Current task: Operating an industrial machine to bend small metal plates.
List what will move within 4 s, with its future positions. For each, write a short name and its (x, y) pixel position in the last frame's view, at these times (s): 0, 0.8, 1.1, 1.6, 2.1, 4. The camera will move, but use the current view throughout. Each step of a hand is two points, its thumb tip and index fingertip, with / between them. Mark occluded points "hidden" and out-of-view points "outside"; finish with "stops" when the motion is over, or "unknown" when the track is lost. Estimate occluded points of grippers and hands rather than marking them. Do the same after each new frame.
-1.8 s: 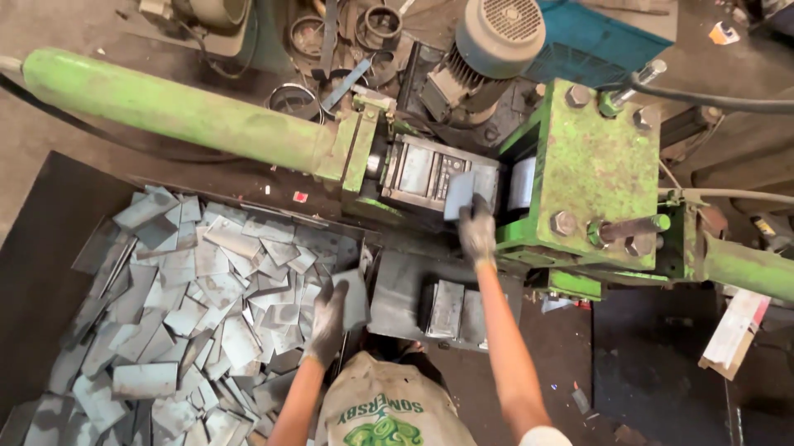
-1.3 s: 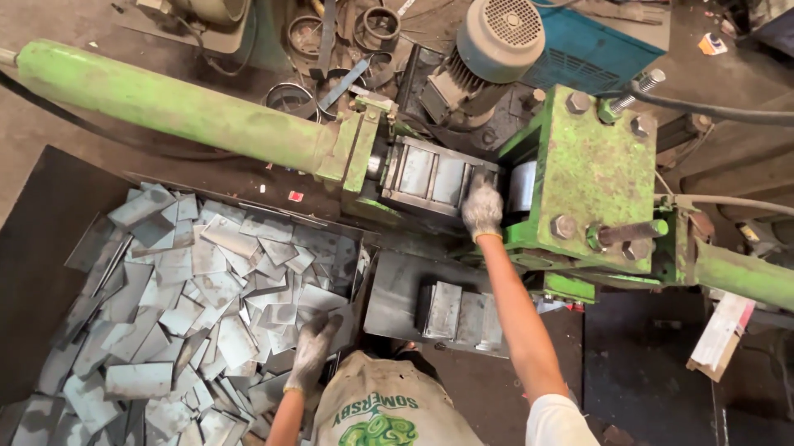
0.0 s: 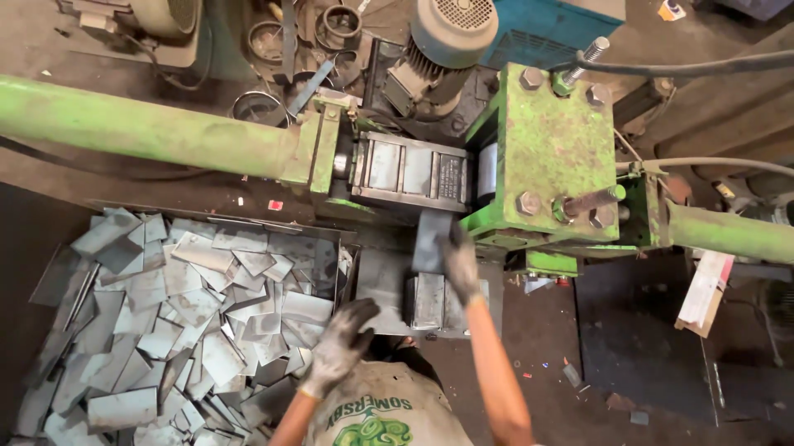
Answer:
gray rectangular metal plate: (432, 240) (456, 301) hidden hidden hidden hidden
left hand: (376, 334)/(380, 310) (339, 331)/(337, 320) (349, 334)/(348, 319) (385, 335)/(384, 320) (434, 355)/(433, 337) outside
right hand: (439, 240)/(449, 222) (437, 181)/(444, 159) (404, 196)/(416, 175) (420, 252)/(427, 225) (559, 287)/(558, 280) (405, 330)/(400, 318)

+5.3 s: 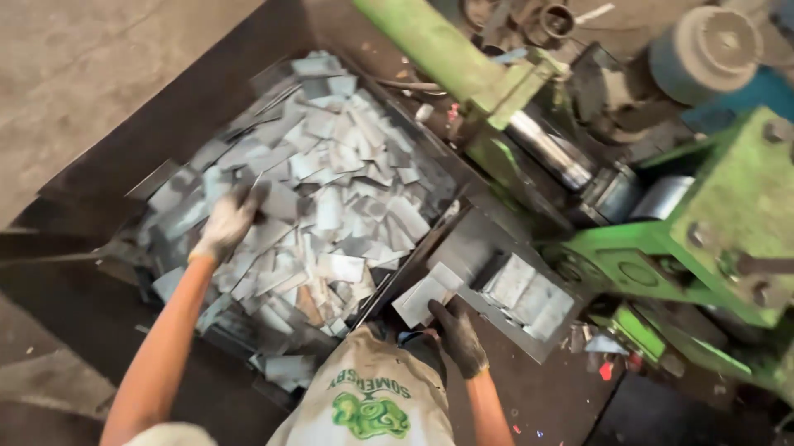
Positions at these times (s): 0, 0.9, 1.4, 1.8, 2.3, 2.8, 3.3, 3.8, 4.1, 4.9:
gray rectangular metal plate: (740, 296) (740, 296) (740, 296) (740, 296) (740, 296) (740, 296) (740, 296) (740, 296) (740, 296) (753, 316)
gray rectangular metal plate: (616, 190) (616, 190) (616, 190) (616, 190) (616, 190) (726, 302) (603, 328) hidden hidden hidden
gray rectangular metal plate: (427, 295) (523, 334) (587, 354) (591, 350) (597, 335) (538, 336) (446, 346) (596, 352) (742, 340) (743, 320)
gray rectangular metal plate: hidden hidden hidden hidden hidden hidden hidden hidden (592, 356) (499, 364)
left hand: (262, 191)/(260, 198) (509, 286)/(546, 307) (595, 349)/(594, 312) (589, 336)/(581, 320) (569, 307)/(602, 317) (525, 306)/(543, 305) (429, 323)/(442, 323) (606, 340)/(599, 324) (593, 336)/(593, 331) (486, 337)/(502, 338)
right hand: (433, 302)/(428, 305) (563, 347)/(568, 317) (593, 367)/(597, 344) (602, 379)/(619, 345) (598, 388)/(595, 370) (730, 302)/(765, 298) (640, 343)/(640, 323) (614, 369)/(602, 349) (738, 358)/(745, 350) (765, 330)/(760, 313)

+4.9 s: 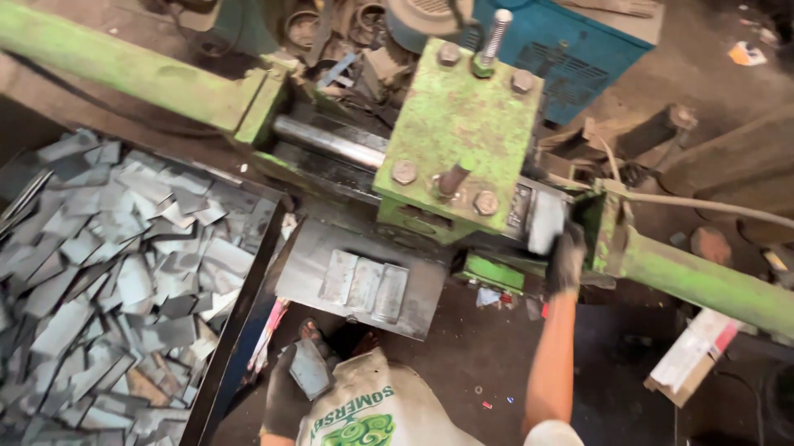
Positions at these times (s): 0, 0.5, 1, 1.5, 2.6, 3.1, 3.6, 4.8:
gray rectangular metal plate: (545, 221) (391, 282) (393, 296) stops
gray rectangular metal plate: hidden hidden hidden (515, 199) (370, 280) (369, 290) stops
gray rectangular metal plate: (310, 368) (312, 349) (458, 290) hidden (520, 205) (520, 205) (520, 205) hidden
gray rectangular metal plate: hidden hidden (386, 325) (312, 359) hidden hidden (504, 228) hidden
left hand: (292, 346)/(315, 339) (302, 333)/(321, 328) (393, 306)/(396, 287) (309, 347)/(309, 329) (336, 286)/(325, 266) (354, 285)/(343, 276) (373, 305)/(378, 297) (321, 346)/(322, 336)
right hand: (562, 228)/(557, 215) (375, 290)/(385, 278) (464, 305)/(470, 291) (514, 209)/(522, 196) (366, 299)/(366, 288) (394, 339)/(391, 329) (504, 243)/(521, 234) (447, 375)/(445, 368)

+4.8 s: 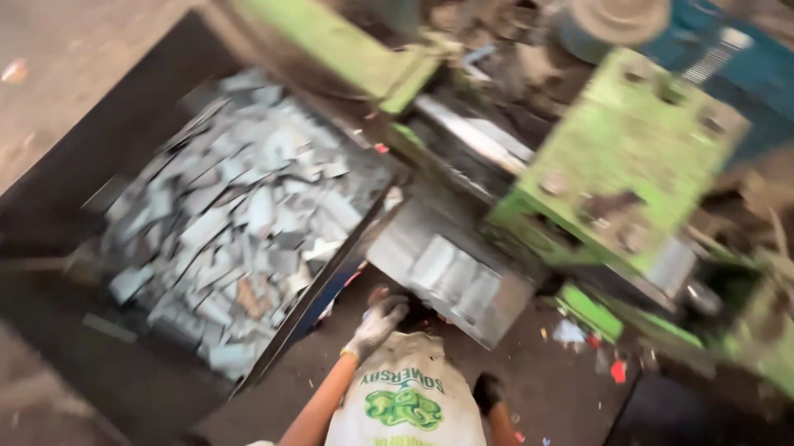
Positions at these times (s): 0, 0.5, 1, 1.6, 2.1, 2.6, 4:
gray rectangular metal plate: hidden hidden hidden hidden hidden (318, 216) (377, 226)
gray rectangular metal plate: hidden hidden hidden hidden (328, 233) (329, 224) (382, 232)
left hand: (402, 309)/(403, 300) (315, 251)/(318, 242) (228, 234)/(204, 228) (266, 211)/(264, 197) (247, 213)/(243, 199) (238, 173)/(221, 152) (316, 173)/(323, 162)

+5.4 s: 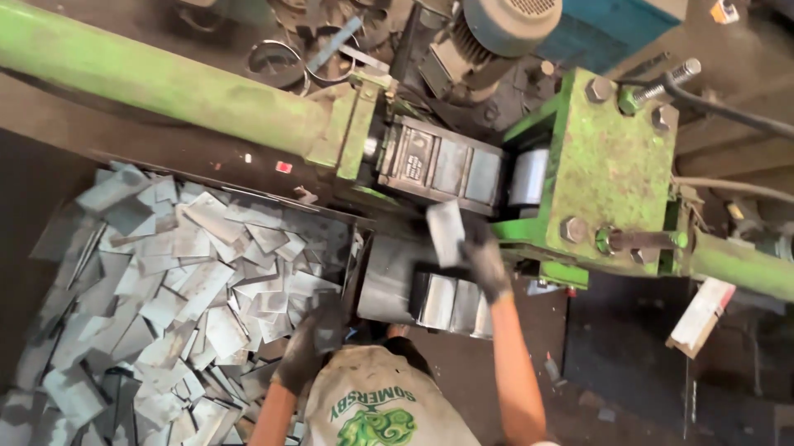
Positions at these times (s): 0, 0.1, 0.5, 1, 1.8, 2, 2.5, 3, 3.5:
gray rectangular metal plate: (483, 176) (483, 176) (483, 176) (483, 176) (483, 176) (483, 176) (482, 181) (477, 274) (486, 306)
gray rectangular metal plate: (449, 166) (449, 166) (449, 166) (465, 168) (484, 297) (479, 300) (471, 301) stops
gray rectangular metal plate: (445, 233) (450, 269) (475, 299) hidden hidden hidden hidden hidden hidden
gray rectangular metal plate: (328, 322) (327, 322) (391, 183) (415, 155) stops
gray rectangular metal plate: hidden hidden hidden (354, 274) (419, 200) (450, 165) stops
gray rectangular metal plate: hidden hidden hidden hidden hidden (416, 194) (345, 328) (359, 296) (452, 213)
left hand: (338, 341)/(328, 306) (335, 337)/(327, 303) (388, 175)/(382, 170) (359, 262)/(363, 259) (421, 190)/(423, 182) (419, 176)/(406, 173) (348, 316)/(350, 306) (351, 291)/(365, 293) (455, 197)/(447, 186)
right hand: (462, 240)/(469, 215) (462, 280)/(468, 257) (449, 305)/(464, 291) (428, 184)/(447, 167) (469, 309)/(484, 294) (465, 300)/(479, 287) (432, 189)/(449, 172) (493, 282)/(494, 261) (499, 308)/(517, 298)

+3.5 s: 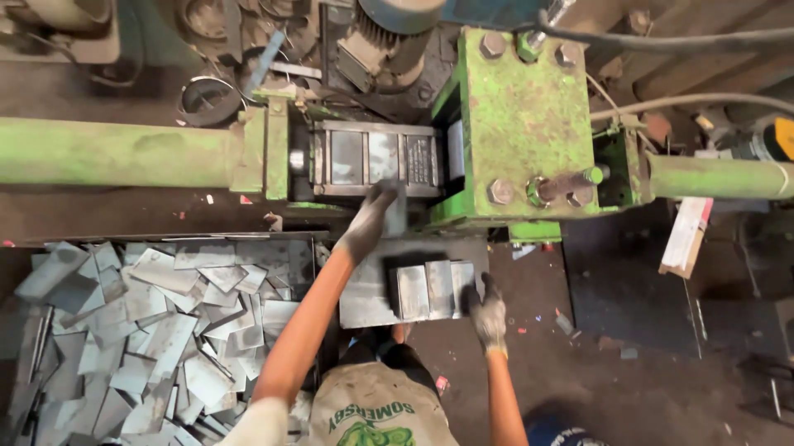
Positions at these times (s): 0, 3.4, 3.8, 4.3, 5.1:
small stack of gray metal plates: hidden (352, 331) (437, 329) (464, 335) (467, 350)
left hand: (389, 193)/(384, 183) (332, 329)/(339, 300) (430, 336)/(425, 300) (429, 311)/(457, 297) (437, 328)/(461, 315)
right hand: (469, 288)/(486, 273) (482, 365)/(473, 362) (451, 336)/(440, 320) (485, 352)/(475, 339) (529, 184)/(537, 166)

